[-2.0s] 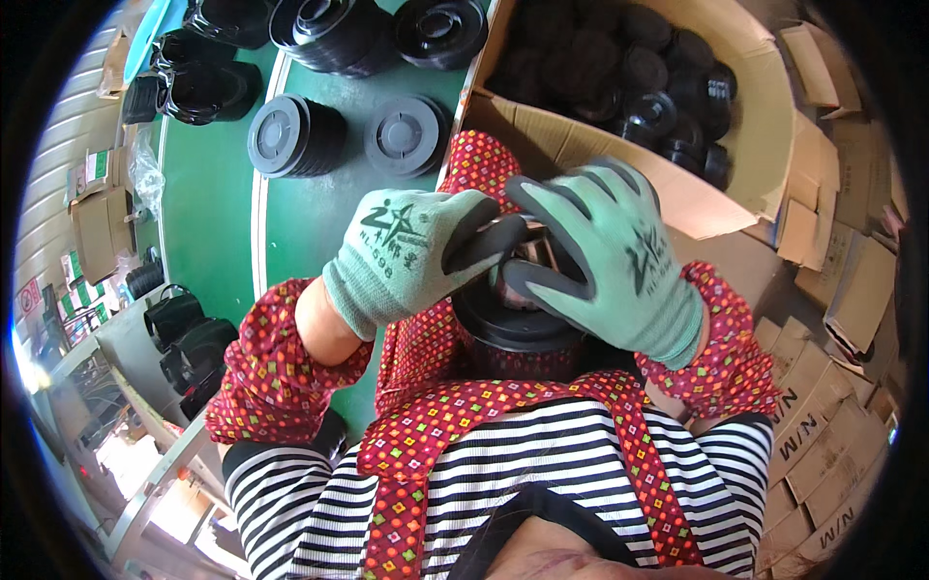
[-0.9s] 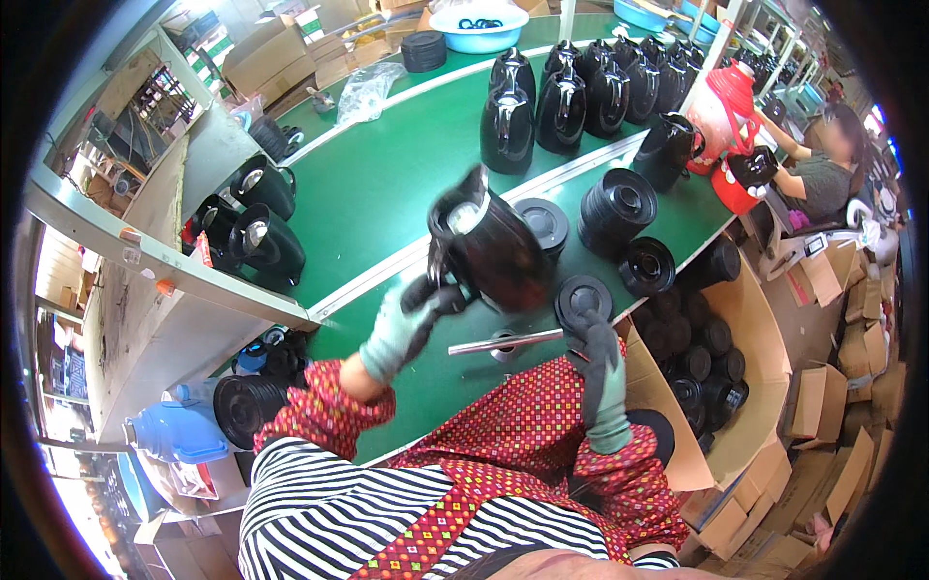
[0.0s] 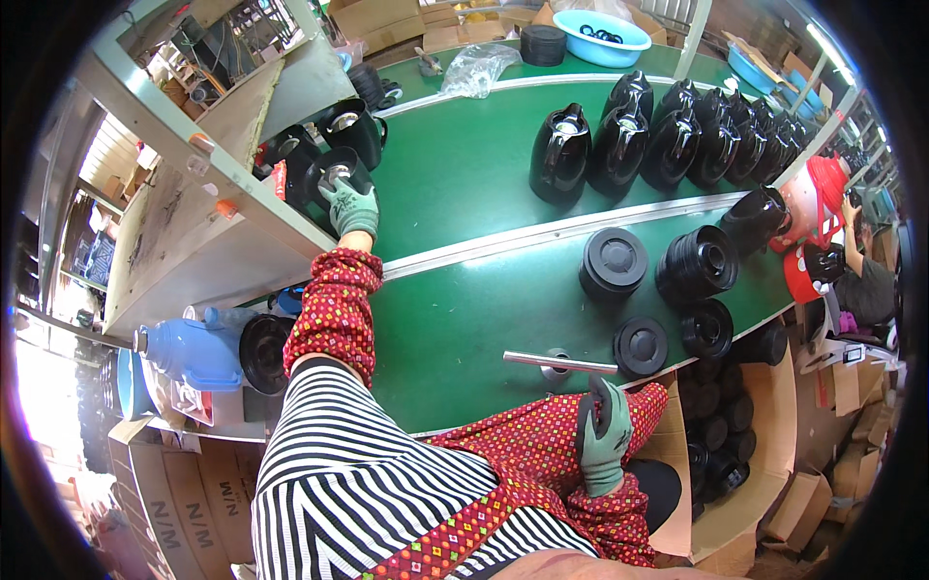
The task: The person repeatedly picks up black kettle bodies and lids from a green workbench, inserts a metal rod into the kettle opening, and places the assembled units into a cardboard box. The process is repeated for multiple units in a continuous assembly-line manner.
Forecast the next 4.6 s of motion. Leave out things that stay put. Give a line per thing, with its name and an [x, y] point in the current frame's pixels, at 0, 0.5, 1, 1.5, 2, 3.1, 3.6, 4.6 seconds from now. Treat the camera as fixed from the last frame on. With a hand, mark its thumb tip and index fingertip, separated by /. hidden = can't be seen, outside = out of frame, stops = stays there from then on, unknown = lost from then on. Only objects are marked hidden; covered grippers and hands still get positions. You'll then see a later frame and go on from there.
glossy black kettle: [337, 181] [561, 282] [604, 447] [557, 405] [527, 380] [615, 459] [622, 488] [653, 490]
round black base cap: [640, 347] [640, 347] [640, 347] [640, 347] [632, 346] [658, 499] [659, 519] [685, 533]
left hand: [371, 183]/[329, 173] [519, 328]/[527, 307] [541, 380]/[559, 330] [534, 407]/[564, 378] [525, 390]/[546, 362] [581, 401]/[602, 372] [588, 433]/[613, 405] [601, 424]/[624, 377]
right hand: [586, 400]/[595, 379] [612, 365]/[647, 323] [665, 481]/[648, 446] [616, 415]/[602, 369] [606, 359]/[629, 316] [688, 460]/[659, 426] [703, 458]/[645, 428] [679, 560]/[722, 479]

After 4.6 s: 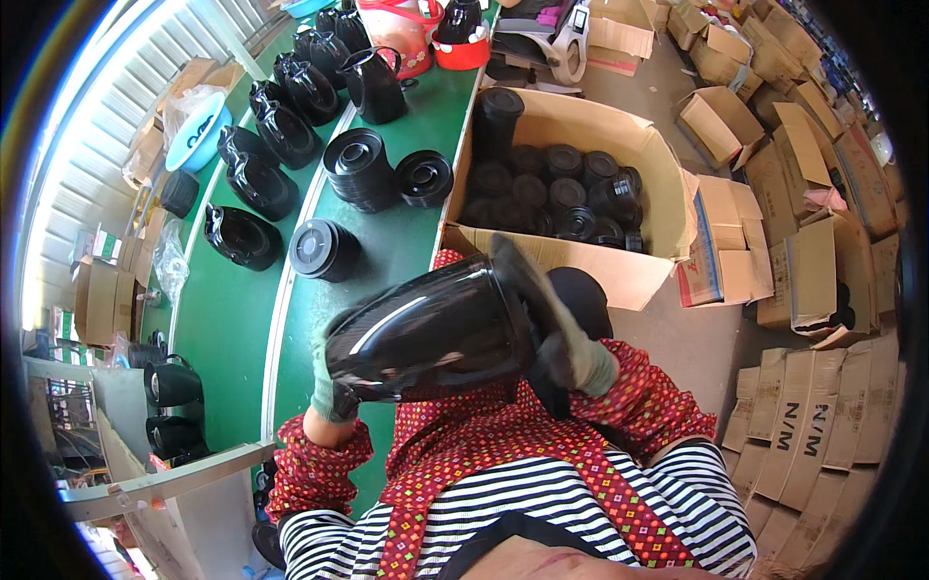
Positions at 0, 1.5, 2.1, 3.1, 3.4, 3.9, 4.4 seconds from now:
glossy black kettle: [433, 333] [444, 335] [438, 334] [466, 333] [491, 321] [510, 368] [484, 322]
metal T-handle wrench: [375, 315] [375, 315] [375, 315] [375, 315] [375, 315] [377, 326] [432, 265]
round black base cap: [520, 309] [527, 308] hidden hidden hidden [499, 329] [481, 309]
left hand: [378, 345]/[368, 301] [428, 351]/[415, 303] [399, 315]/[396, 261] [454, 380]/[459, 332] [483, 377]/[398, 304] [368, 370]/[350, 322] [415, 311]/[418, 256]
right hand: [549, 327]/[506, 237] [518, 338]/[500, 263] [462, 371]/[440, 296] [503, 368]/[465, 318] [550, 297]/[544, 281] [508, 353]/[503, 313] [459, 264]/[432, 234]

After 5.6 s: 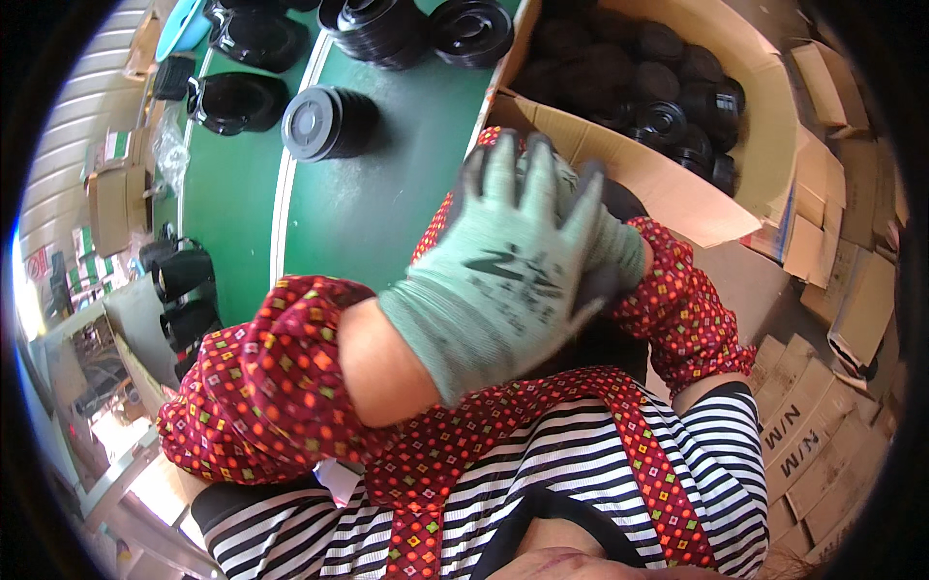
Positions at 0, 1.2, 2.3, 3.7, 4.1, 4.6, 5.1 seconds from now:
glossy black kettle: [573, 341] [528, 320] [225, 164] [226, 147] stops
glossy black kettle: [181, 271] [181, 271] [181, 271] [347, 227] [417, 274] [387, 262] [370, 258]
left hand: [593, 285]/[583, 166] [394, 219]/[386, 206] [236, 172]/[244, 178] [330, 329]/[308, 317] [344, 271]/[340, 221] [342, 280]/[358, 241] [347, 274]/[347, 231]
right hand: [499, 229]/[483, 200] [543, 328]/[552, 262] [430, 223]/[412, 192] [306, 261]/[314, 202] [506, 264]/[465, 206] [321, 181]/[312, 135] [315, 171]/[284, 108]

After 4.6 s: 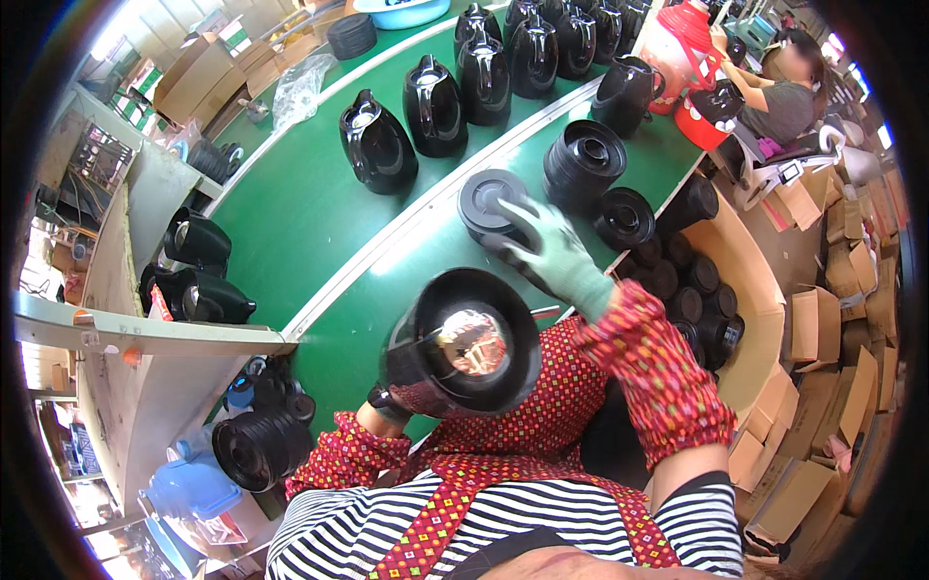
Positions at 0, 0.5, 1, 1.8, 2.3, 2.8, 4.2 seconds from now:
glossy black kettle: [457, 348] [450, 337] [504, 356] [553, 369] [568, 410] [566, 393] [558, 371]
round black base cap: [492, 200] [509, 213] [586, 351] [659, 403] [651, 429] [661, 432] [631, 408]
left hand: [439, 342]/[460, 318] [448, 340]/[463, 305] [487, 357]/[506, 333] [525, 382]/[523, 311] [543, 423]/[566, 365] [548, 404]/[565, 354] [528, 355]/[546, 325]
right hand: [490, 254]/[493, 211] [493, 244]/[503, 175] [574, 406]/[591, 306] [696, 381]/[635, 332] [683, 367]/[617, 363] [707, 426]/[666, 366] [658, 405]/[668, 371]

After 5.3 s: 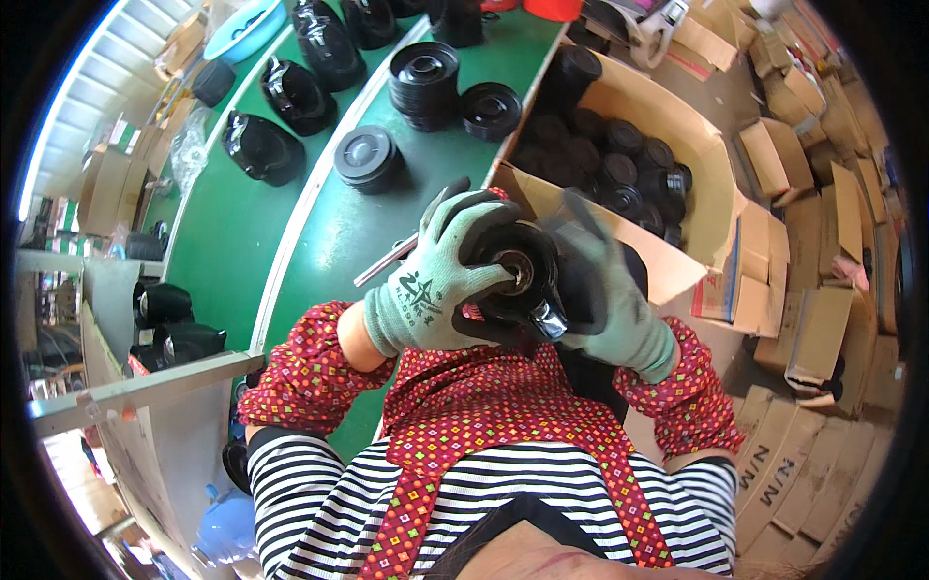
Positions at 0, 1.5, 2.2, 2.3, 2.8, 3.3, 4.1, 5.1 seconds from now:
glossy black kettle: [515, 283] [543, 311] [531, 325] [542, 333] [534, 308] [543, 300] [485, 252] [237, 178]
metal T-handle wrench: [389, 261] [546, 224] [534, 242] [532, 244] [526, 253] [535, 241] [380, 253] [380, 253]
round black base cap: hidden [547, 287] [535, 290] [533, 290] [524, 292] [537, 271] hidden hidden
left hand: [501, 337]/[515, 280] [548, 221]/[563, 186] [577, 270]/[590, 210] [567, 274]/[577, 199] [510, 237]/[523, 218] [504, 223]/[510, 215] [434, 334]/[415, 264] [226, 229]/[190, 260]
right hand: [552, 316]/[557, 233] [522, 221]/[508, 210] [509, 244]/[504, 237] [506, 245]/[501, 230] [527, 267]/[532, 236] [541, 271]/[551, 217] [558, 186]/[516, 182] [525, 221]/[502, 227]

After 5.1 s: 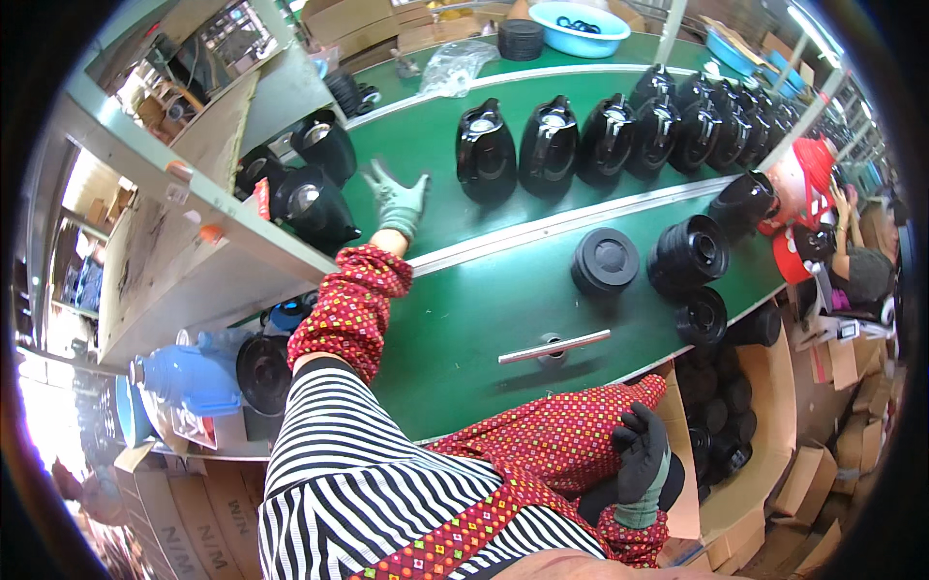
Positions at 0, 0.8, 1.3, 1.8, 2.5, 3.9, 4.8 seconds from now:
glossy black kettle: [314, 209] [492, 289] [622, 425] [528, 367] [536, 363] [649, 539] [647, 552]
round black base cap: [607, 258] [607, 258] [607, 258] [607, 258] [620, 339] [654, 515] [636, 514]
left hand: [424, 172]/[367, 158] [456, 322]/[467, 302] [531, 350]/[538, 291] [521, 383]/[541, 341] [515, 347]/[546, 339] [613, 452]/[658, 400] [638, 458]/[688, 430]
right hand: [659, 422]/[637, 407] [603, 391]/[624, 337] [658, 459]/[650, 414] [599, 322]/[592, 299] [603, 367]/[641, 295] [699, 475]/[667, 441] [687, 501]/[671, 453]

